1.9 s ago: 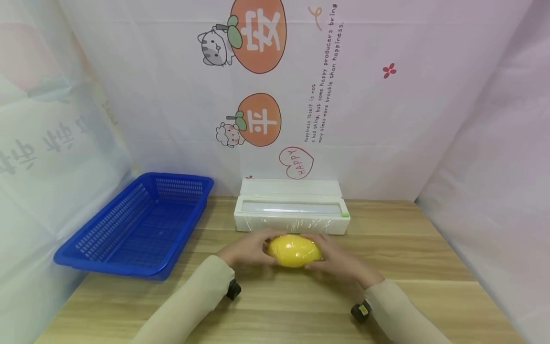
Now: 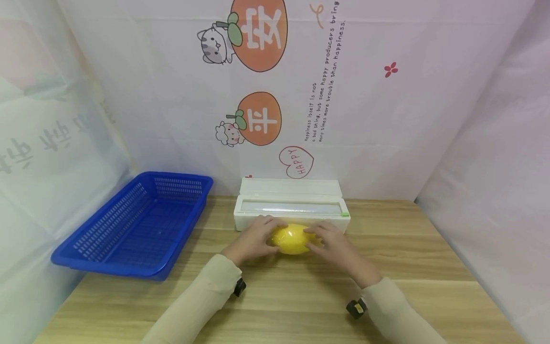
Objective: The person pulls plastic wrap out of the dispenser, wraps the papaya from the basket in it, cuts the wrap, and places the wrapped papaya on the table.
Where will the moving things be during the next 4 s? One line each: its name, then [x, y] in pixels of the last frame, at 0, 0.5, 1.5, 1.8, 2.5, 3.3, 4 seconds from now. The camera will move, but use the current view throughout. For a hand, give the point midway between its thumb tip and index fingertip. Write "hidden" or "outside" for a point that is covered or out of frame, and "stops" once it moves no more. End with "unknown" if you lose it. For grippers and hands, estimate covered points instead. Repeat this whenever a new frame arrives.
left hand: [289, 238] [287, 236] [293, 236] [293, 235] [342, 215] stops
right hand: [311, 239] [317, 236] [341, 207] stops

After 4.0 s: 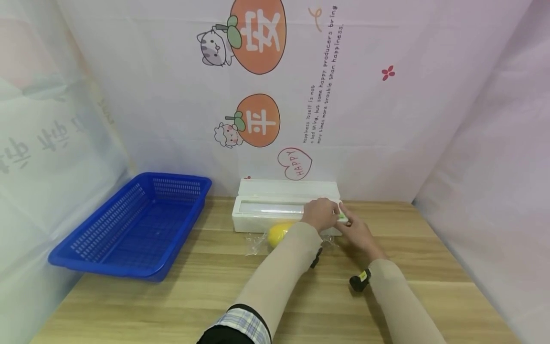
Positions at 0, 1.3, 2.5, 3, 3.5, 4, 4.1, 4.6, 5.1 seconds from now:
green sliding cutter: [341, 216] [328, 216] [319, 215] [307, 215] [297, 214] [289, 214] [288, 215] [269, 214] [261, 213]
left hand: [343, 216] [329, 219] [322, 217] [310, 216] [300, 215] [292, 215] [292, 215] [273, 214] [266, 214]

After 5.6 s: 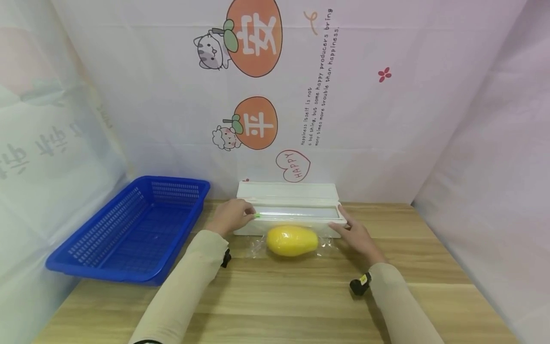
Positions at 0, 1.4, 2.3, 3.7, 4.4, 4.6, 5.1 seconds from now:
green sliding cutter: [256, 216] [242, 216] [239, 215] hidden [236, 215] stops
left hand: [261, 216] [245, 217] [248, 218] [264, 218] [286, 239] [286, 240] [286, 248]
right hand: [341, 213] [341, 214] [340, 213] [335, 216] [309, 241] [309, 241] [310, 247]

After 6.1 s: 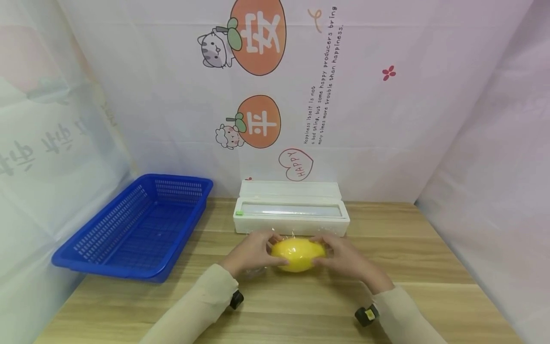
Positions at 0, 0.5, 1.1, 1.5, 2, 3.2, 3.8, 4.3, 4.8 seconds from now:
yellow papaya: [297, 254] [298, 266] [298, 267] [296, 262] [298, 259] stops
clear plastic wrap sheet: [297, 251] [297, 265] [297, 268] [296, 263] [299, 260] stops
left hand: [291, 253] [291, 259] [288, 257] [290, 246] [297, 258] [297, 246] [294, 240] [285, 236] [287, 263]
right hand: [315, 252] [317, 262] [317, 258] [317, 252] [318, 249] [314, 254] [312, 249] [309, 249] [303, 249]

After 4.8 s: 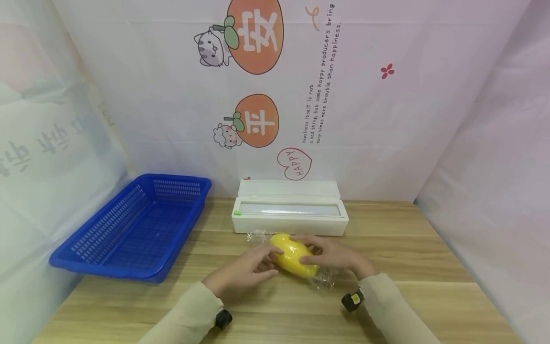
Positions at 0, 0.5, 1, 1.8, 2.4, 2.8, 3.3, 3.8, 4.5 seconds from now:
left hand: [286, 263] [288, 260] [289, 258] [295, 282] [293, 275] [296, 274] [295, 276] [291, 276] [288, 254]
right hand: [302, 249] [302, 251] [300, 249] [300, 247] [304, 261] [299, 266] [296, 256] stops

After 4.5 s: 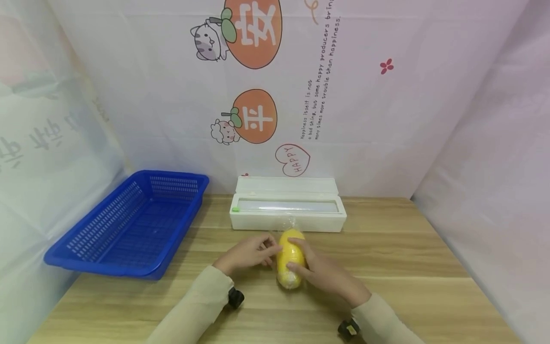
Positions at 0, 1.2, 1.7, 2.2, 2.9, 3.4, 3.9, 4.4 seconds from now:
left hand: [286, 251] [296, 235] [297, 234] [298, 238] [295, 240] [293, 242] [290, 240] [292, 248]
right hand: [294, 251] [294, 253] [304, 245] [297, 245] [297, 243] [296, 246] [294, 243] [297, 240]

